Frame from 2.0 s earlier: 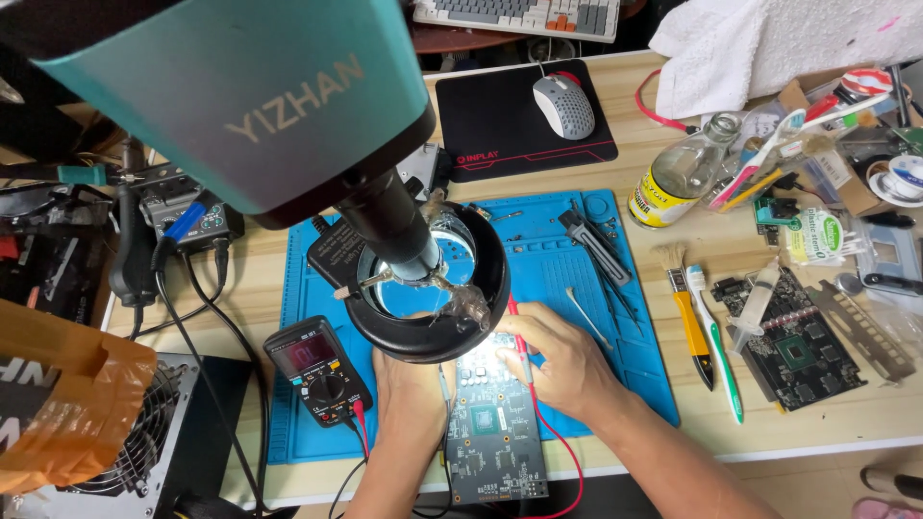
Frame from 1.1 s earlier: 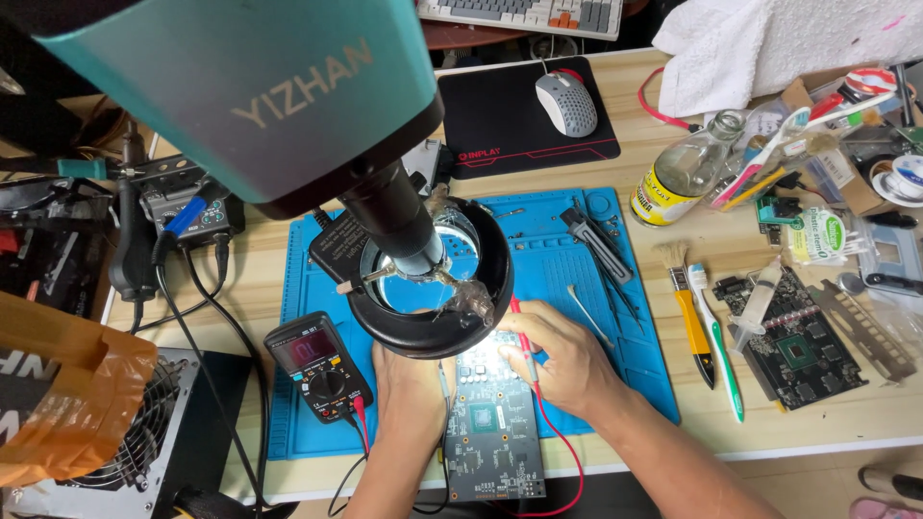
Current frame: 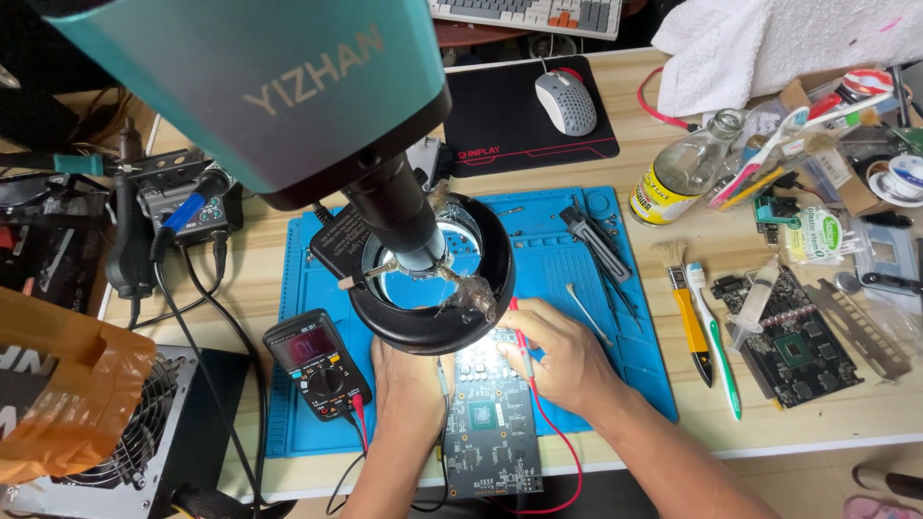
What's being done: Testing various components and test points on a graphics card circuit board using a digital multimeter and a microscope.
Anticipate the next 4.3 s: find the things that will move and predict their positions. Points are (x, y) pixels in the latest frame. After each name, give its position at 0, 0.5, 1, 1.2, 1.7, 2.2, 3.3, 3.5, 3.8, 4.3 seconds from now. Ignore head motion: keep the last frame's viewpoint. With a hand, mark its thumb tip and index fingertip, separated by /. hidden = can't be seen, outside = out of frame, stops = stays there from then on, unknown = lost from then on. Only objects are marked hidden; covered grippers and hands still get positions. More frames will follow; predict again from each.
red multimeter probe: (522, 343) (522, 344) (522, 342) (521, 341) (523, 341) (524, 332) (559, 330) stops
black multimeter probe: (441, 375) (440, 374) (438, 374) (439, 370) (440, 368) (435, 368) (427, 387) stops
left hand: (471, 353)/(451, 315) (471, 353)/(449, 311) (469, 348)/(445, 308) (472, 341)/(443, 307) (451, 354)/(438, 310) (448, 336)/(441, 310) (428, 334)/(427, 316) (418, 346)/(418, 330) (414, 352)/(415, 336) (401, 367)/(401, 351)
right hand: (500, 346)/(495, 325) (501, 345)/(496, 324) (505, 344)/(498, 326) (504, 344)/(498, 324) (505, 344)/(499, 324) (506, 338)/(500, 317) (523, 327)/(528, 313) stops

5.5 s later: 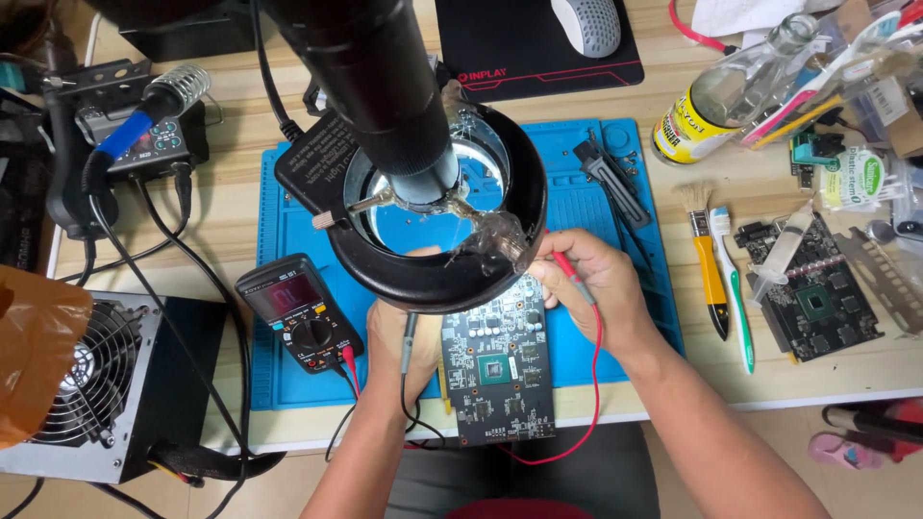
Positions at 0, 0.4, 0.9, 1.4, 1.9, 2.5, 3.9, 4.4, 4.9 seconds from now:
red multimeter probe: (570, 272) (556, 280) (553, 294) (577, 280) (620, 253) (568, 305) (569, 301) (557, 291) (558, 297)
black multimeter probe: (408, 340) (397, 333) (380, 318) (405, 319) (415, 313) (413, 312) (410, 300) (398, 297) (399, 302)
left hand: (400, 302)/(402, 283) (424, 278)/(426, 255) (427, 282)/(428, 264) (449, 283)/(451, 267) (462, 298)/(456, 267) (458, 292)/(455, 262) (470, 274)/(471, 297) (452, 283)/(454, 321) (451, 287)/(452, 328)
right hand: (535, 270)/(534, 255) (531, 271)/(528, 261) (532, 279)/(531, 279) (562, 264)/(547, 254) (598, 250)/(587, 219) (542, 296)/(529, 308) (543, 284)/(532, 298) (530, 278)/(532, 285) (531, 279)/(531, 288)

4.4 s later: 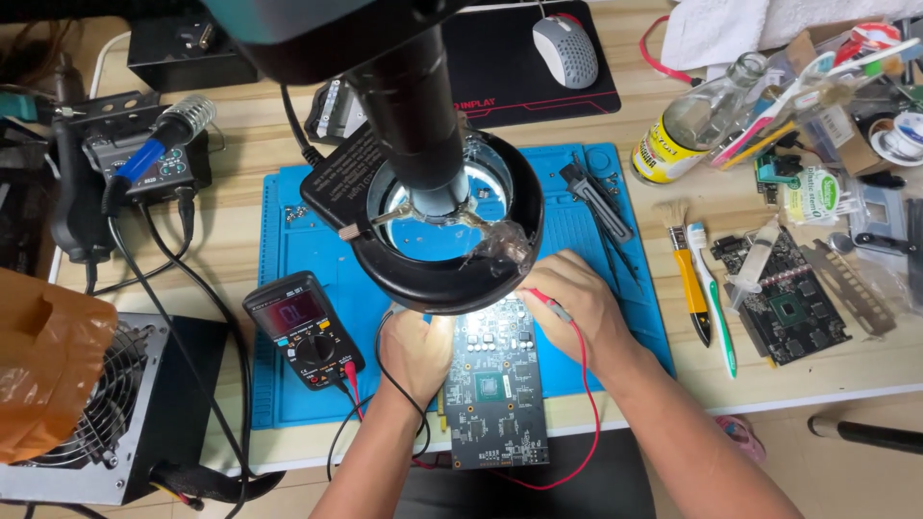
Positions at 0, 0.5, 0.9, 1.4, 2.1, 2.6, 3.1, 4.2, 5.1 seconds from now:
graphics card circuit board: (495, 379) (495, 379) (495, 379) (495, 371) (502, 370) (500, 381) (496, 387) (561, 383) (535, 375)
red multimeter probe: (545, 300) (546, 305) (560, 305) (562, 306) (566, 305) (558, 308) (566, 311) (640, 435) (567, 442)
black multimeter probe: (394, 310) (394, 315) (386, 315) (385, 319) (388, 322) (387, 318) (396, 309) (359, 322) (377, 390)
left hand: (446, 295)/(448, 333) (444, 299)/(446, 339) (430, 296)/(445, 315) (438, 285)/(453, 288) (441, 290)/(447, 280) (444, 285)/(447, 287) (437, 290)/(414, 351) (378, 307)/(383, 278) (416, 369)/(423, 348)
right hand: (519, 288)/(522, 294) (521, 289)/(521, 297) (531, 283)/(524, 287) (533, 282)/(525, 286) (534, 280)/(530, 283) (524, 284)/(522, 291) (552, 349)/(536, 324) (617, 457)/(608, 432) (538, 469)/(534, 450)

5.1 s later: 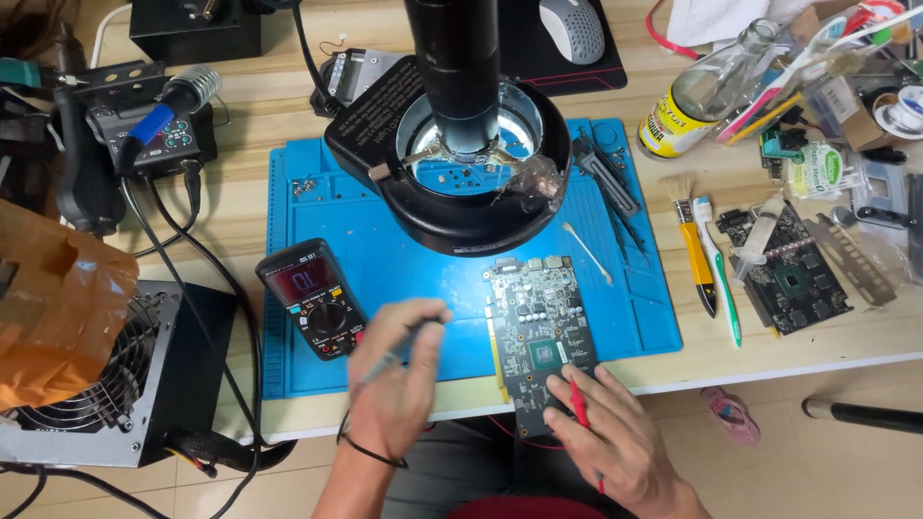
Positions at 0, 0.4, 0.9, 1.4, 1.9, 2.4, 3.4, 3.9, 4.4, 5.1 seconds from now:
red multimeter probe: (580, 407) (572, 313) (481, 277) (501, 282) (522, 270) (526, 273) (527, 260) (537, 259) (527, 265) (531, 266)
black multimeter probe: (397, 350) (443, 364) (429, 362) (426, 358) (429, 301) (443, 297) (428, 316) (418, 318) (433, 299) (434, 306)
left hand: (435, 329)/(441, 310) (472, 355)/(475, 336) (456, 348)/(460, 331) (453, 343)/(456, 326) (452, 324)/(447, 274) (465, 319)/(448, 347) (449, 318)/(456, 295) (444, 302)/(441, 292) (457, 290)/(456, 279) (459, 294)/(455, 292)
right hand: (551, 434)/(548, 414) (543, 331)/(544, 326) (470, 262)/(454, 262) (471, 266)/(469, 272) (502, 266)/(493, 261) (505, 262)/(508, 273) (505, 256)/(515, 262) (520, 261)/(533, 265) (509, 269)/(501, 267) (518, 270)/(521, 278)

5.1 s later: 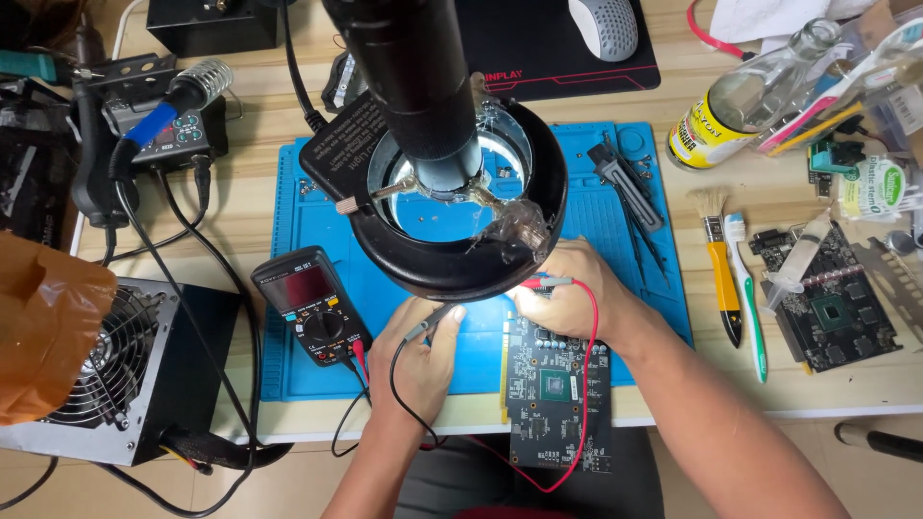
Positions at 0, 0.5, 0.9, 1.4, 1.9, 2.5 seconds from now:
black multimeter probe: (431, 320) (430, 322) (397, 388) (176, 388) (301, 274) (358, 275)
left hand: (457, 309)/(454, 306) (452, 316)/(454, 307) (426, 346)/(447, 339) (309, 239)/(252, 152) (455, 165)/(369, 47) (435, 142)/(382, 76)
right hand: (523, 285)/(526, 295) (529, 282)/(550, 286) (525, 280)/(537, 286) (523, 288)/(505, 286) stops

